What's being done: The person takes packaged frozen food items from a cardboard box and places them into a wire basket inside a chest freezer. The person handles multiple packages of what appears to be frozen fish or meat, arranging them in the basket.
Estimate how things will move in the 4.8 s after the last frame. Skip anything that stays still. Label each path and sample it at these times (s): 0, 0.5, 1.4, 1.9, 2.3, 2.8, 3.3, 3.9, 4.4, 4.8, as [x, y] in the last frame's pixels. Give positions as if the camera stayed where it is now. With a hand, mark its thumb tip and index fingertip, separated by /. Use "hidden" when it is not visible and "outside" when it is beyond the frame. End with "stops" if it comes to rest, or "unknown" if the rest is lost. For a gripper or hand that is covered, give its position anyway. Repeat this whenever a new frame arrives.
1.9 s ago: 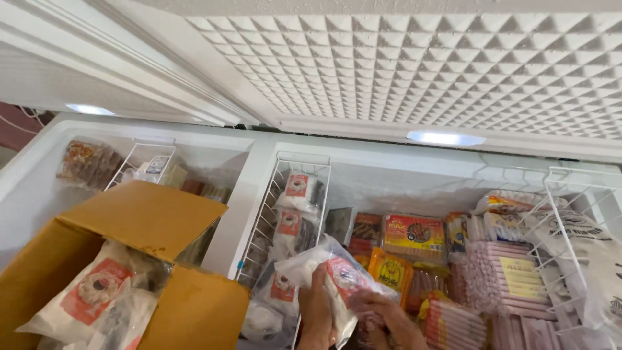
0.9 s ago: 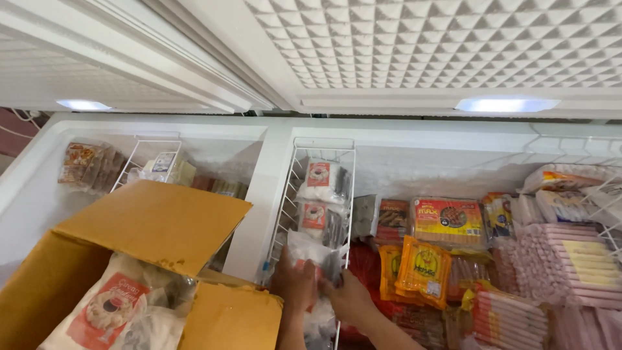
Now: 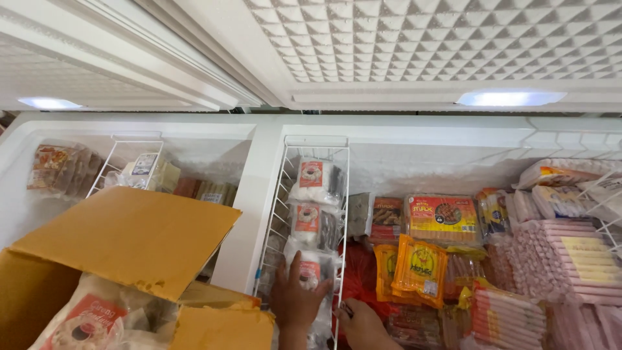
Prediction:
white frozen pack with red label: [310, 269] [309, 270] [305, 270] [310, 271] [286, 284] stops
white frozen pack with red label: [83, 321] [83, 321] [83, 321] [83, 321] [83, 321] [83, 321] [102, 306] [18, 318] outside [129, 246]
small purple item: [346, 310] [345, 310] [345, 315] [349, 314] [361, 292] outside [96, 328] [78, 304] hidden hidden
left hand: [327, 281]/[295, 251] [334, 286]/[287, 252] [313, 277]/[274, 261] [324, 283]/[287, 258] [334, 284]/[334, 285] outside/[104, 349] [102, 327]/[52, 321] outside outside [165, 249]/[183, 235]
right hand: [337, 310]/[341, 312] [336, 310]/[340, 307] [334, 315]/[339, 310] [341, 318]/[345, 309] [344, 284]/[353, 291] outside/[93, 343] [116, 330]/[126, 318] [56, 298]/[64, 292] outside [201, 263]/[185, 223]

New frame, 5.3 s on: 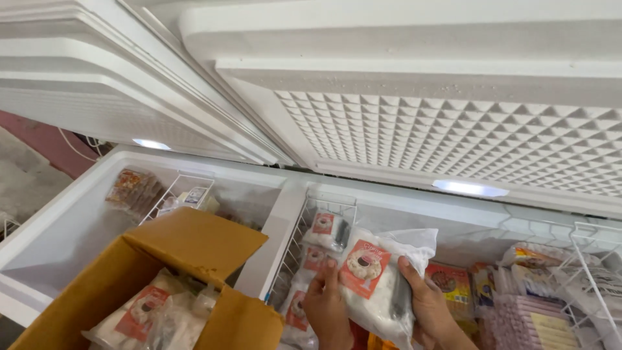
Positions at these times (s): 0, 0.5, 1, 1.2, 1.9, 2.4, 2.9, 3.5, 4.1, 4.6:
white frozen pack with red label: [377, 277] [361, 297] [309, 260] [304, 260] [309, 252] [309, 259] stops
white frozen pack with red label: [180, 324] [180, 324] [180, 324] [180, 324] [180, 324] [180, 324] [180, 324] [177, 337] [121, 287] [234, 233]
small purple item: hidden hidden [372, 311] [370, 310] [365, 317] [346, 274] [233, 258] [184, 279] [196, 254] hidden
left hand: [336, 266]/[340, 264] [322, 331]/[324, 322] [310, 273]/[310, 284] [312, 266]/[281, 281] [332, 267]/[312, 244] [335, 277]/[343, 284] [218, 266]/[221, 277] [197, 318]/[175, 330] [89, 272]/[84, 278] [202, 219]/[226, 213]
right hand: [401, 262]/[383, 264] [381, 298]/[393, 311] [359, 311]/[369, 315] [359, 311]/[367, 315] [355, 318]/[363, 320] [343, 278]/[339, 270] [223, 265]/[223, 257] [175, 286]/[179, 277] [180, 259]/[190, 247] [271, 209]/[274, 216]

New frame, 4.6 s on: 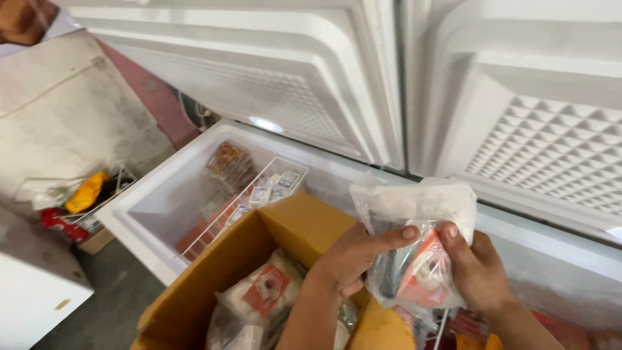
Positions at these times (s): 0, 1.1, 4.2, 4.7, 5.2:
white frozen pack with red label: [416, 245] [495, 335] [441, 239] stops
brown cardboard box: [277, 292] [277, 292] [277, 292] [277, 292] [287, 277]
small purple item: hidden hidden outside [328, 302] [304, 260]
left hand: [409, 224]/[411, 219] outside/[476, 344] [504, 337]/[489, 312] [318, 287]/[321, 286] [261, 263]/[258, 251]
right hand: [450, 225]/[435, 229] [537, 325]/[516, 333] outside [322, 303]/[330, 286] [292, 268]/[310, 261]

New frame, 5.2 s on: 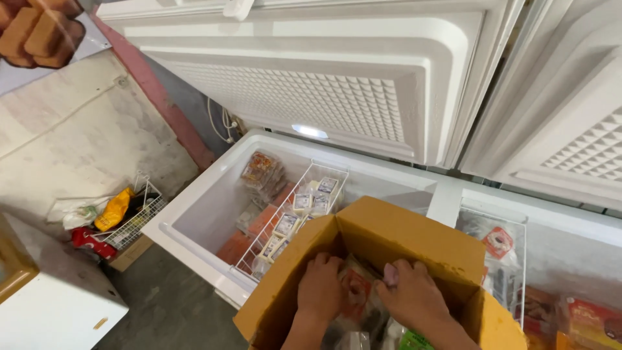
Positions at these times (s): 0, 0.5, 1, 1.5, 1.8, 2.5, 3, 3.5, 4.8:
brown cardboard box: [369, 292] [381, 287] [385, 286] [375, 297] [377, 289] outside stops
small purple item: [391, 275] [404, 280] hidden hidden hidden [582, 308] outside hidden hidden
left hand: [347, 280]/[340, 268] [335, 245]/[322, 223] [331, 237]/[317, 235] [328, 241]/[317, 236] [330, 241]/[316, 235] [558, 295]/[552, 289] outside outside outside
right hand: [382, 284]/[396, 276] [395, 273]/[404, 277] [409, 272]/[432, 248] [412, 272]/[421, 264] [411, 267]/[425, 250] [586, 319]/[580, 267] outside outside outside

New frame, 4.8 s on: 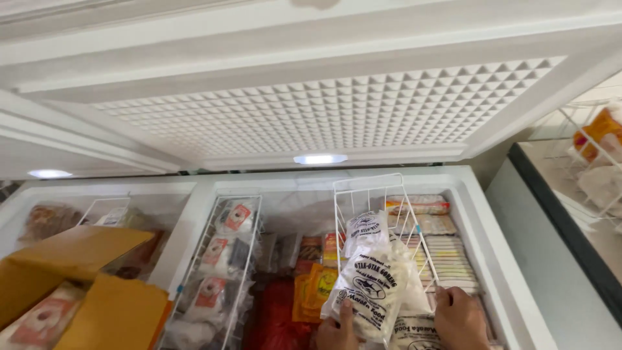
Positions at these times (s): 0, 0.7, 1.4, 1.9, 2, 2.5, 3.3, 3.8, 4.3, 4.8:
white wire basket: [386, 277] [228, 322] [207, 344] [191, 333] [191, 335] [219, 314] [175, 315] stops
clear otak-otak pack with dark print: [367, 287] [207, 336] [183, 344] [171, 336] [174, 333] [138, 313] outside stops
clear otak-otak pack with dark print: [420, 335] outside outside outside outside hidden hidden hidden outside outside
clear bag of white fish balls: [410, 282] [247, 320] [224, 336] [229, 335] [230, 335] [235, 334] [194, 340] stops
clear otak-otak pack with dark print: [366, 231] [228, 265] [210, 286] [197, 279] [198, 281] hidden hidden [153, 302] stops
left hand: [348, 301]/[349, 311] outside outside outside outside outside outside unknown
right hand: [438, 289]/[442, 295] [270, 318]/[277, 324] [247, 330]/[254, 335] [181, 319]/[208, 312] [181, 319]/[205, 316] [154, 284]/[176, 282] [22, 302]/[45, 294] [212, 328]/[238, 320] outside/[244, 347] [192, 333]/[222, 315]

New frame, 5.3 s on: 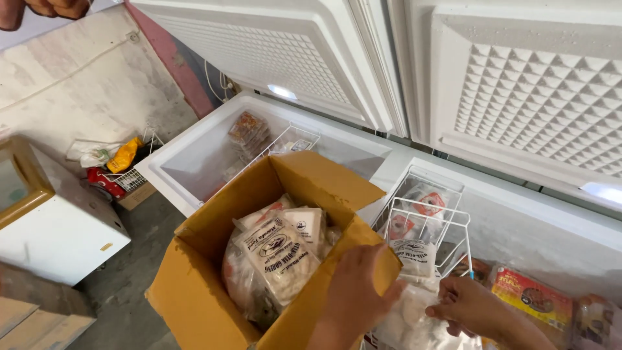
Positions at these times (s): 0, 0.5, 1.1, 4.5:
clear bag of white fish balls: [418, 319] [481, 298] [289, 226] [263, 234]
clear otak-otak pack with dark print: [414, 260] [414, 260] [414, 260] [457, 225]
left hand: [394, 278]/[373, 240] [391, 257]/[376, 244] [265, 210]/[242, 212] unknown
right hand: [429, 311]/[450, 312] [510, 282]/[532, 279] [368, 208]/[361, 207] [496, 244]/[465, 234]

